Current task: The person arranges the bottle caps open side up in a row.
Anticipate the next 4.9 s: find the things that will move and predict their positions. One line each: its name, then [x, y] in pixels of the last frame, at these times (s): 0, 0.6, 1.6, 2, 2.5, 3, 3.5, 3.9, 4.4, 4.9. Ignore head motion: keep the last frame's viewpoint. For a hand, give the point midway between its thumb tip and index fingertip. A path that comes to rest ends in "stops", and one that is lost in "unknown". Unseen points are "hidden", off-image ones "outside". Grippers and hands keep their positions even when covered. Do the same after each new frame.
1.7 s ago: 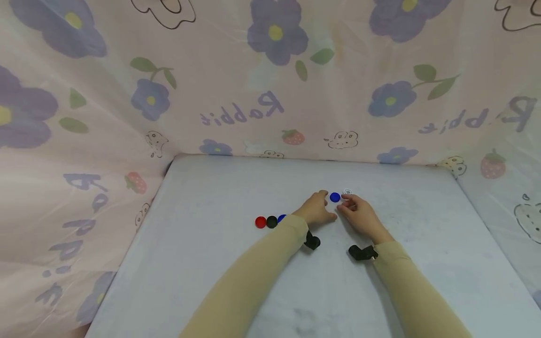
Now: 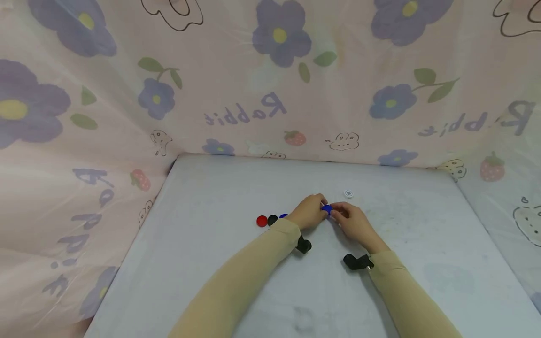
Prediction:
small blue bottle cap: [326, 208] [316, 210] [315, 210] [316, 210] [315, 211] [315, 211] [314, 212] [314, 215] [312, 221] [311, 222]
left hand: [330, 210] [318, 212] [317, 211] [317, 210] [316, 209] [315, 210] [315, 216] [316, 218] [313, 223] [311, 225]
right hand: [333, 210] [322, 211] [322, 210] [324, 211] [323, 211] [321, 212] [321, 214] [319, 218] [317, 223] [316, 225]

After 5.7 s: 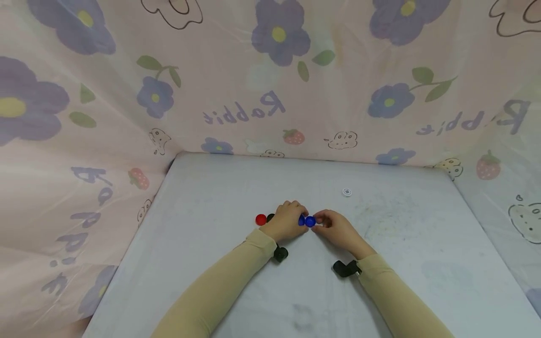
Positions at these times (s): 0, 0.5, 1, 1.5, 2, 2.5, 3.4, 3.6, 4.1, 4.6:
white bottle cap: [347, 192] [347, 192] [347, 192] [347, 192] [343, 192] [343, 199] [340, 203] [340, 206] [335, 195] [315, 201]
left hand: [311, 223] [325, 210] [344, 203] [347, 202] [344, 202] [343, 206] [343, 206] [342, 208] [338, 197] [318, 203]
right hand: [316, 224] [336, 221] [354, 207] [356, 196] [350, 196] [350, 200] [346, 204] [345, 204] [341, 195] [321, 203]

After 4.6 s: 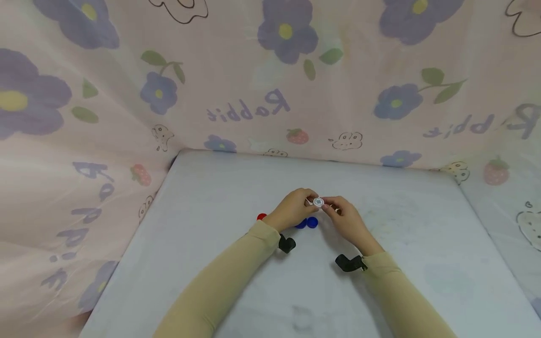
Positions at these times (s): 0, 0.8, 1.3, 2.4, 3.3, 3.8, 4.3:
white bottle cap: [319, 202] [318, 205] [320, 204] [321, 208] [325, 214] [324, 221] [324, 223]
left hand: [322, 204] [321, 206] [321, 208] [322, 207] [327, 216] [326, 224] [322, 224]
right hand: [324, 204] [324, 206] [326, 207] [327, 208] [329, 218] [329, 224] [328, 225]

